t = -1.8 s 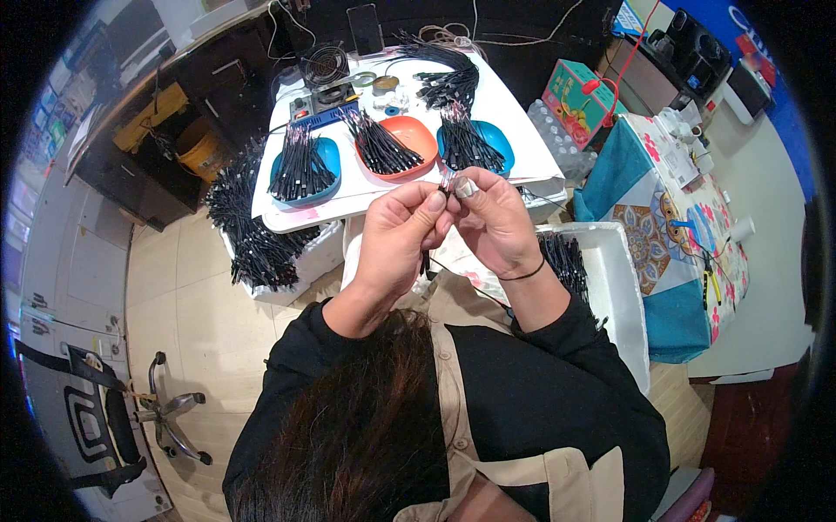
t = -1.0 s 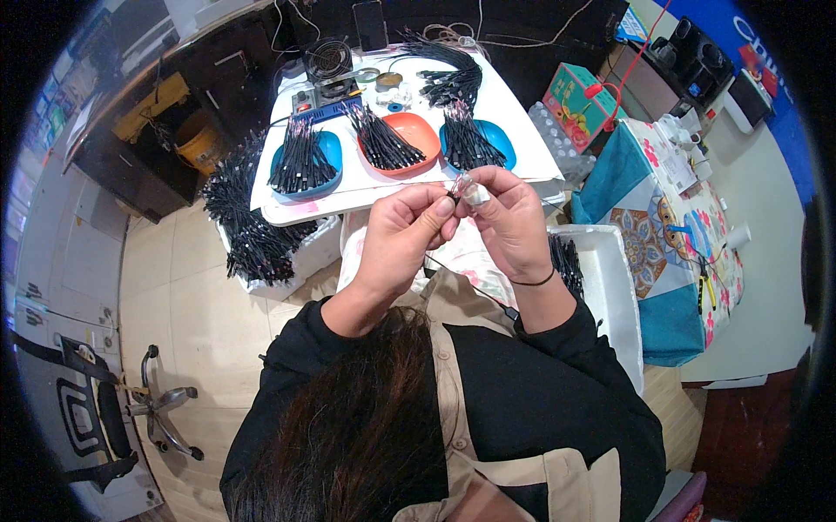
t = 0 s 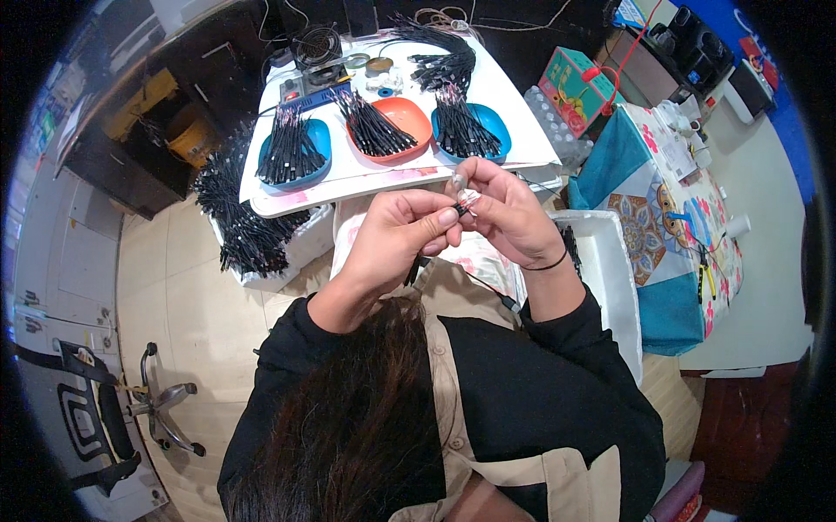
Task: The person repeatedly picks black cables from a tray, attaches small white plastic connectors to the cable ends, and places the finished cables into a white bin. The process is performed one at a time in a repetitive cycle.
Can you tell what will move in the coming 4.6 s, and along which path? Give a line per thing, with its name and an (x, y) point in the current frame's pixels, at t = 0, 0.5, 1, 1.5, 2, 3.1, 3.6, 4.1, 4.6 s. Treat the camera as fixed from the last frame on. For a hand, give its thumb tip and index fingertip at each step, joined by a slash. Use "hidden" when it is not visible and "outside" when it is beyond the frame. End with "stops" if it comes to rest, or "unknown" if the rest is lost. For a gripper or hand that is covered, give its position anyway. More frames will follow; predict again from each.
black multi-head USB cable: (460, 210) (456, 208) (452, 205) (444, 217) (459, 220) (457, 235) (442, 242) (440, 246) (448, 257)
left hand: (452, 212)/(467, 212) (454, 213)/(464, 221) (451, 213)/(460, 220) (445, 223)/(452, 232) (456, 226)/(460, 237) (439, 245)/(452, 227) (439, 244)/(448, 238) (432, 250)/(445, 243) (440, 258)/(455, 254)
right hand: (468, 195)/(461, 183) (460, 200)/(459, 176) (469, 180)/(456, 178) (504, 171)/(498, 176) (478, 220)/(482, 204) (477, 233)/(468, 223) (473, 245)/(470, 231) (463, 221)/(453, 222) (469, 255)/(471, 241)

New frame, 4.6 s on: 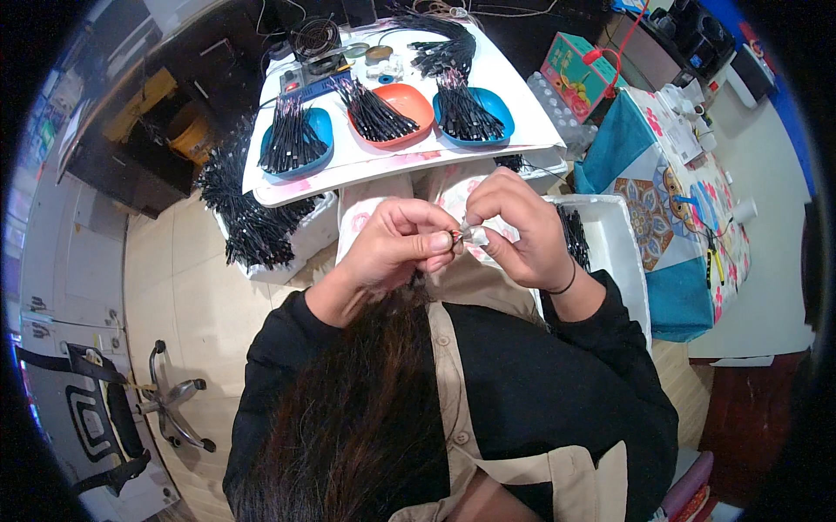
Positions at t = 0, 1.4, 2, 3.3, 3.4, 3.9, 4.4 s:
black multi-head USB cable: (453, 238) (462, 253) (444, 198) (330, 176) (330, 176) (327, 174) (309, 171)
left hand: (444, 238)/(460, 234) (449, 253)/(468, 248) (437, 202)/(448, 197) (365, 65)/(368, 60) (364, 64)/(368, 60) (364, 60)/(367, 58) (316, 67)/(316, 65)
right hand: (474, 235)/(476, 220) (479, 251)/(481, 240) (459, 195)/(457, 185) (440, 186)/(423, 169) (440, 185)/(423, 168) (441, 192)/(428, 177) (441, 201)/(427, 189)

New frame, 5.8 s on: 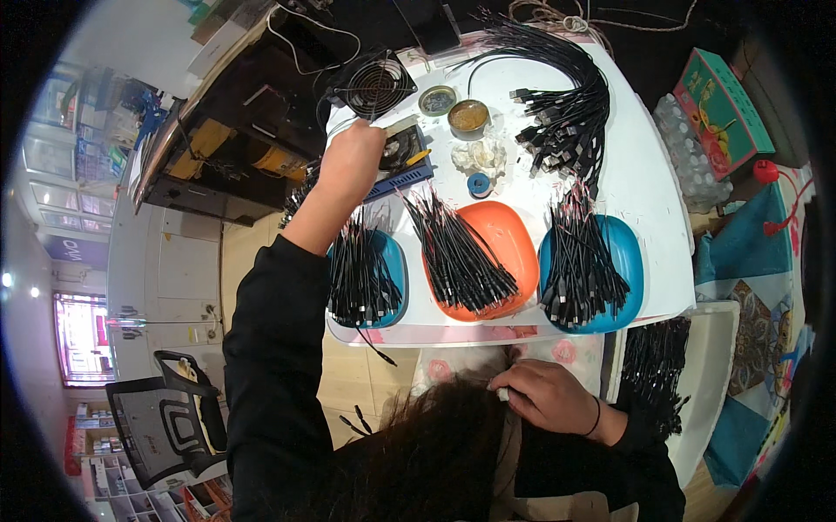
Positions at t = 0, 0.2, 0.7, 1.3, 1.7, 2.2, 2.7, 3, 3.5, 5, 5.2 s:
black multi-head USB cable: (358, 326) (353, 342) (556, 456) (656, 423) (668, 372) hidden hidden hidden hidden hidden hidden
short black connector cable: hidden hidden hidden hidden hidden hidden (378, 257) (376, 246) (372, 331) (459, 458) (459, 464)
short black connector cable: (479, 239) (479, 239) (479, 239) (479, 239) (479, 239) (479, 239) (485, 230) (476, 210) (487, 326) (495, 465) (496, 460)
left hand: (368, 148)/(369, 147) (370, 170)/(366, 161) (576, 446)/(604, 397) (445, 306)/(454, 281) (337, 194)/(337, 180) (371, 242)/(358, 242) (374, 239)/(363, 241) (366, 236)/(361, 237) (359, 303)/(369, 285) (458, 442)/(464, 435) (473, 452)/(483, 443)
right hand: (509, 400)/(499, 387) (510, 395)/(499, 382) (579, 448)/(576, 422) (721, 380)/(722, 378) (685, 349)/(685, 342) (687, 320)/(683, 310) (492, 224)/(497, 222) (489, 218)/(496, 216) (495, 307)/(490, 296) (490, 456)/(476, 443) (484, 452)/(482, 442)

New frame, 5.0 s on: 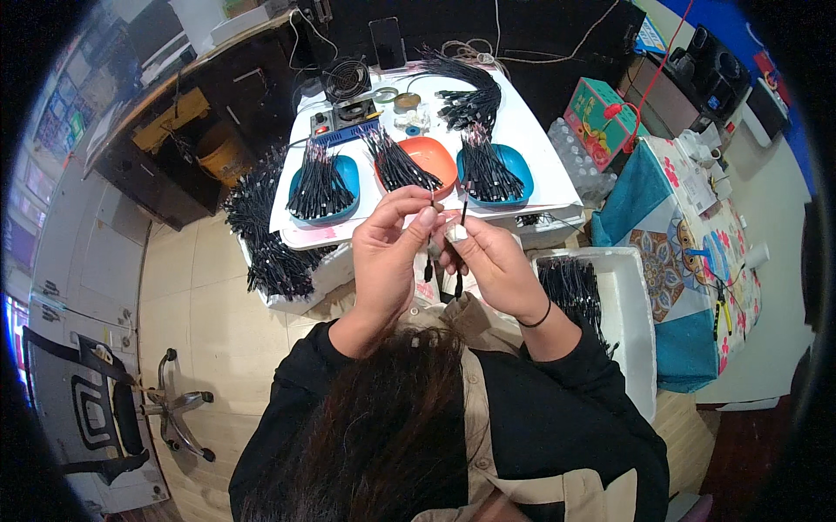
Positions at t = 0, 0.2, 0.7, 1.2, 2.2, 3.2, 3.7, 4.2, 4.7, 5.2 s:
short black connector cable: (430, 245) (430, 258) (431, 258) (436, 276) (434, 296) (417, 234) (444, 245) (444, 261) (440, 275) (430, 260)
short black connector cable: (461, 248) (460, 258) (447, 253) (444, 277) (442, 297) (421, 239) (448, 247) (448, 261) (445, 276) (433, 260)
short black connector cable: hidden hidden hidden hidden hidden (494, 168) (452, 232) (449, 255) (447, 273) (435, 258)
left hand: (428, 213)/(432, 205) (442, 222)/(447, 217) (445, 219)/(450, 214) (449, 229)/(454, 223) (450, 253)/(461, 248) (422, 204)/(430, 202) (451, 199)/(460, 190) (460, 220)/(469, 213) (461, 235)/(473, 236) (447, 231)/(457, 233)
right hand: (456, 232)/(439, 242) (448, 242)/(442, 256) (472, 233)/(472, 223) (472, 225)/(467, 212) (470, 245)/(464, 228) (496, 162)/(501, 156) (464, 230)/(474, 222) (479, 213)/(478, 202) (483, 218)/(470, 215) (505, 123)/(508, 133)

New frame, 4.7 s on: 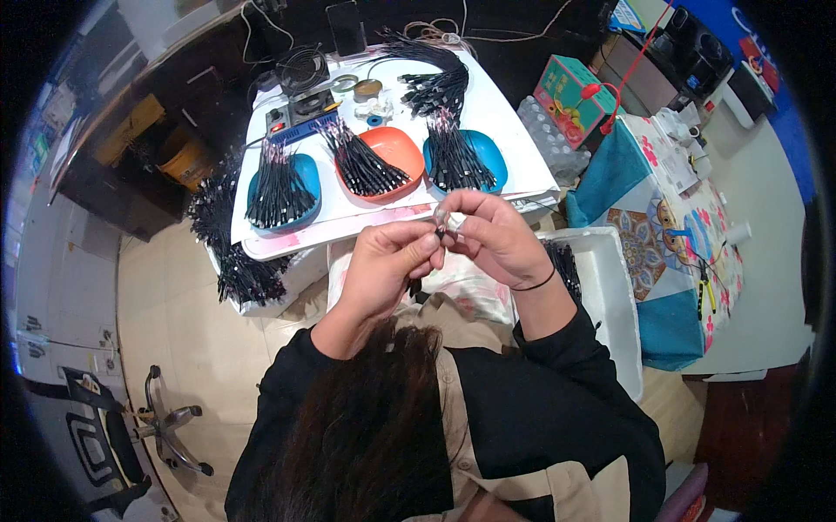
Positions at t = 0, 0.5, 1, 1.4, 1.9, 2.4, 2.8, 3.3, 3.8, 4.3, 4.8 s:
short black connector cable: (413, 283) (400, 263) (397, 259) (465, 211) (431, 263) (421, 288) (412, 307) (402, 330) (418, 331) (421, 343) (425, 337)
short black connector cable: (418, 284) (404, 263) (400, 260) (473, 212) (438, 264) (428, 288) (419, 307) (409, 329) (424, 332) (428, 346) (432, 340)
short black connector cable: (419, 281) (405, 261) (404, 258) (477, 212) (444, 264) (435, 285) (429, 301) (420, 320) (428, 327) (432, 348) (437, 342)
long black USB cable: hidden (467, 101) (481, 82) (503, 220) (460, 327) (424, 310) (427, 247) (424, 260) (441, 266) stops
left hand: (432, 238)/(446, 238) (417, 230)/(427, 231) (411, 224)/(422, 226) (464, 153)/(478, 157) (441, 199)/(459, 198) (402, 189)/(413, 177) (380, 253)/(386, 239) (417, 269)/(430, 268) (437, 269)/(451, 268) (436, 271)/(450, 280) (435, 271)/(452, 269)
right hand: (455, 219)/(441, 216) (474, 106)/(477, 116) (495, 82)/(505, 88) (520, 248)/(518, 251) (517, 254)/(510, 241) (494, 189)/(509, 167) (457, 286)/(467, 284) (487, 243)/(480, 233) (466, 267)/(465, 247) (460, 275)/(460, 248) (471, 273)/(461, 252)

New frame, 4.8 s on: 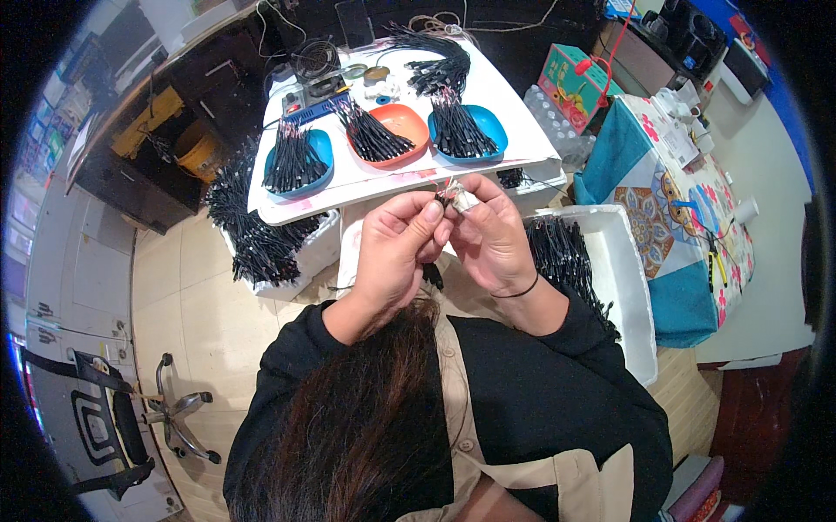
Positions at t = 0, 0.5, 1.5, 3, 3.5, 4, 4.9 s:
long black USB cable: (440, 201) (443, 206) (451, 216) (453, 240) (435, 240) (442, 246) (420, 258)
left hand: (435, 205)/(451, 205) (437, 209)/(452, 215) (449, 225)/(459, 218) (439, 254)/(444, 239) (435, 246)/(436, 240) (440, 254)/(444, 246) (416, 260)/(427, 251)
right hand: (468, 206)/(458, 188) (475, 201)/(460, 182) (463, 206)/(457, 190) (473, 244)/(472, 234) (482, 248)/(476, 227) (475, 247)/(469, 230) (481, 229)/(474, 212)

